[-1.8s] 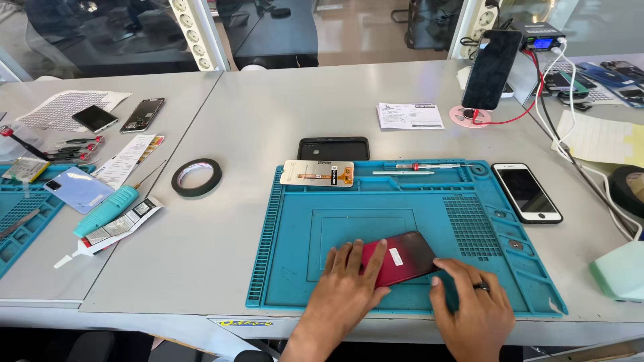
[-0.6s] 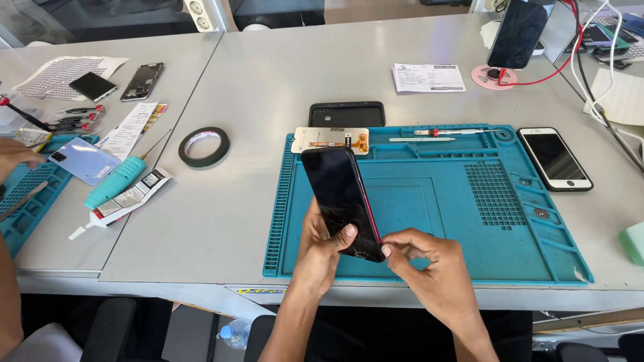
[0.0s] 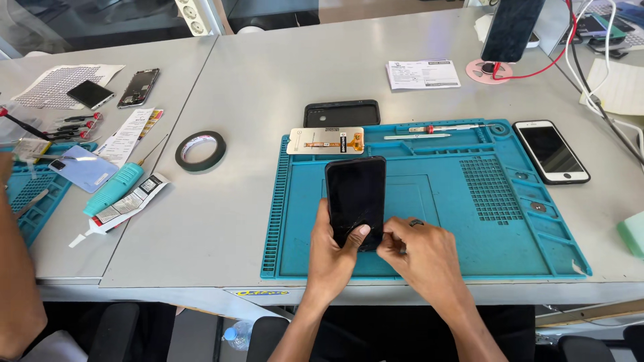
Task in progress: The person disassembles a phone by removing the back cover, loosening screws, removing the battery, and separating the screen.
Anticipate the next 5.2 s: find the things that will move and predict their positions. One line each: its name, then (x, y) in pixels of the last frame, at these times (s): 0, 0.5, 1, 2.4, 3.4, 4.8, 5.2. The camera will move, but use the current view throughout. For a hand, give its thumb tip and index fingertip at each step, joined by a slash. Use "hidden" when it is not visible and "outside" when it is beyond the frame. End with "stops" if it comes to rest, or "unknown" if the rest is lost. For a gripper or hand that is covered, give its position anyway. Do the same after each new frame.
smartphone body with black screen: (355, 201) (359, 205) (345, 201) (333, 195) (331, 197) (340, 208) (345, 208)
small black SIM tray: hidden hidden (382, 239) (395, 148) hidden (401, 153) (401, 153)
left hand: (367, 223)/(351, 207) (371, 227)/(359, 205) (358, 221)/(344, 196) (349, 209)/(321, 183) (347, 210)/(328, 186) (359, 220)/(347, 191) (364, 220)/(352, 195)
right hand: (392, 240)/(387, 241) (401, 248)/(398, 248) (380, 243)/(377, 235) (397, 148)/(395, 145) (391, 164)/(386, 164) (375, 245)/(372, 248) (377, 244)/(374, 246)

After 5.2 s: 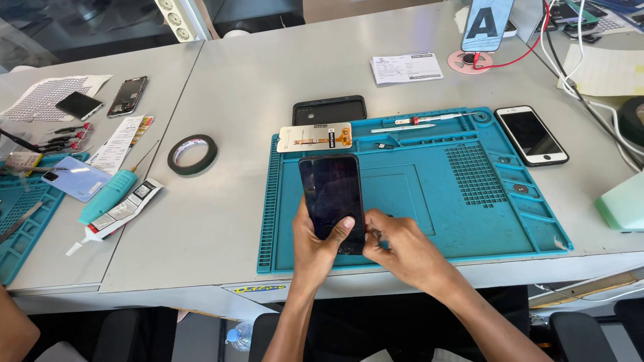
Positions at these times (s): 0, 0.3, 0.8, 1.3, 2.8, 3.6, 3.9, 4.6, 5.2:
smartphone body with black screen: (333, 202) (334, 205) (335, 207) (325, 208) (361, 231) (353, 233) (356, 236) (325, 213) (314, 211)
left hand: (352, 213)/(339, 189) (351, 216)/(340, 193) (349, 217)/(340, 198) (337, 218)/(331, 195) (374, 246)/(367, 228) (367, 253)/(353, 231) (365, 259)/(348, 220) (299, 196)/(329, 191) (317, 202)/(268, 179)
right hand: (367, 236)/(364, 238) (363, 238)/(366, 243) (369, 239)/(366, 239) (366, 242)/(352, 221) (399, 215)/(372, 182) (395, 223)/(368, 193) (411, 222)/(377, 201) (367, 249)/(359, 225) (366, 246)/(354, 221)

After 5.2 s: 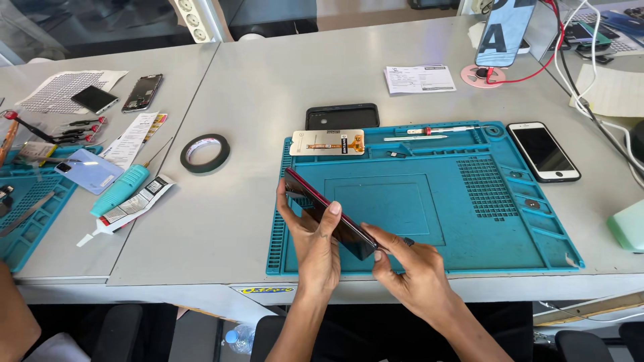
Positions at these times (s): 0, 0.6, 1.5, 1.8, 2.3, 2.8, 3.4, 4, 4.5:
smartphone body with black screen: (330, 215) (327, 214) (333, 205) (335, 205) (332, 211) (316, 214) (313, 215) (271, 215) (249, 230)
maroon phone back cover: (330, 207) (331, 207) (339, 198) (342, 198) (343, 207) (338, 198) (352, 187) (359, 172) (294, 190)
left hand: (335, 206)/(285, 181) (341, 207)/(279, 182) (369, 220)/(285, 164) (369, 225)/(284, 162) (365, 235)/(287, 167) (344, 233)/(288, 173) (309, 237)/(312, 200) (262, 223)/(258, 162) (192, 228)/(217, 170)
right hand: (381, 253)/(370, 227) (381, 253)/(370, 232) (383, 249)/(366, 228) (389, 250)/(371, 228) (384, 257)/(370, 235) (377, 233)/(365, 218) (400, 214)/(380, 210) (409, 208)/(388, 201) (322, 213)/(311, 217)

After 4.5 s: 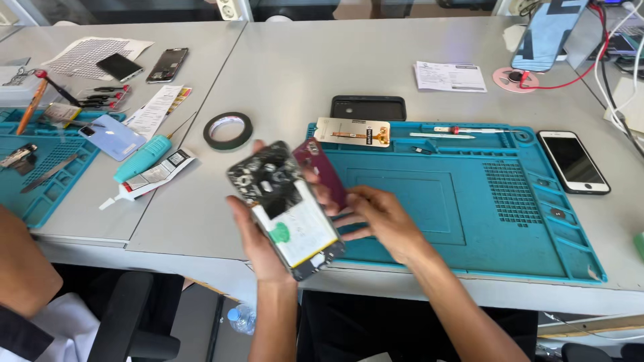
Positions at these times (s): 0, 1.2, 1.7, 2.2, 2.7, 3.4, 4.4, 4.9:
smartphone body with black screen: (285, 209) (434, 230) (439, 233) (438, 235) (437, 224) (434, 219) stops
maroon phone back cover: (321, 176) (276, 190) stops
silver screwdriver with red cap: (467, 130) (467, 130) (467, 130) (459, 130) (489, 109) (429, 172) stops
left hand: (231, 200)/(257, 145) (420, 251)/(404, 207) (424, 255)/(413, 215) (412, 258)/(409, 211) (413, 247)/(408, 206) (406, 238)/(403, 193) (413, 236)/(404, 194) (412, 238)/(404, 195)
right hand: (348, 201)/(335, 204) (453, 264)/(440, 214) (452, 259)/(436, 224) (488, 134)/(471, 123) (488, 117)/(491, 107) (420, 186)/(422, 150) (407, 186)/(424, 157) (408, 188)/(424, 161)

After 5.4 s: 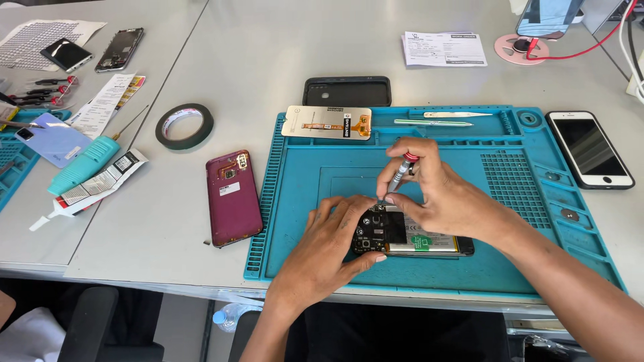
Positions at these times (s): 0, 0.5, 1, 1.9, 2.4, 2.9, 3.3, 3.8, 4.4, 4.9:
smartphone body with black screen: (411, 231) (414, 232) (409, 231) (398, 232) (393, 234) (389, 230) (393, 227) (397, 227) (394, 228) (391, 226)
silver screwdriver with red cap: (399, 175) (414, 89) (397, 135) (402, 195) (395, 201) (383, 204) (384, 199) (389, 200) (380, 219) (380, 237)
left hand: (387, 256)/(378, 205) (387, 257)/(376, 212) (384, 258)/(371, 207) (385, 255)/(374, 209) (385, 254)/(373, 209) (383, 254)/(372, 203) (376, 248)/(370, 207) (371, 236)/(369, 229) (366, 235)/(370, 226) (370, 239)/(374, 230)
right hand: (387, 199)/(390, 157) (392, 118)/(401, 97) (387, 164)/(397, 127) (381, 222)/(391, 177) (376, 231)/(390, 188) (376, 223)/(378, 182) (394, 212)/(387, 178) (385, 223)/(405, 182) (382, 242)/(379, 195) (377, 243)/(406, 246)

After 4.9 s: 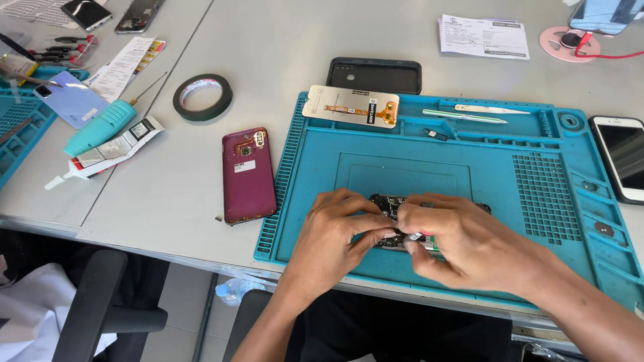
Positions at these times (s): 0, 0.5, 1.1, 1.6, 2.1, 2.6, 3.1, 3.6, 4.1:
silver screwdriver with red cap: (415, 236) (418, 234) (420, 227) (413, 223) (400, 231) (393, 232) (394, 228) (398, 222) (390, 225)
left hand: (391, 234)/(396, 226) (389, 235)/(394, 225) (395, 246)/(400, 235) (377, 235)/(375, 226) (368, 242)/(373, 236) (369, 244)/(374, 238) (373, 242)/(378, 236) (364, 228)/(366, 222) (362, 229)/(363, 230)
right hand: (399, 240)/(431, 246) (417, 240)/(418, 226) (411, 246)/(408, 225) (397, 237)/(406, 196) (373, 257)/(406, 237) (384, 248)/(397, 228) (391, 239)/(399, 220) (393, 230)/(411, 208) (388, 232)/(395, 215)

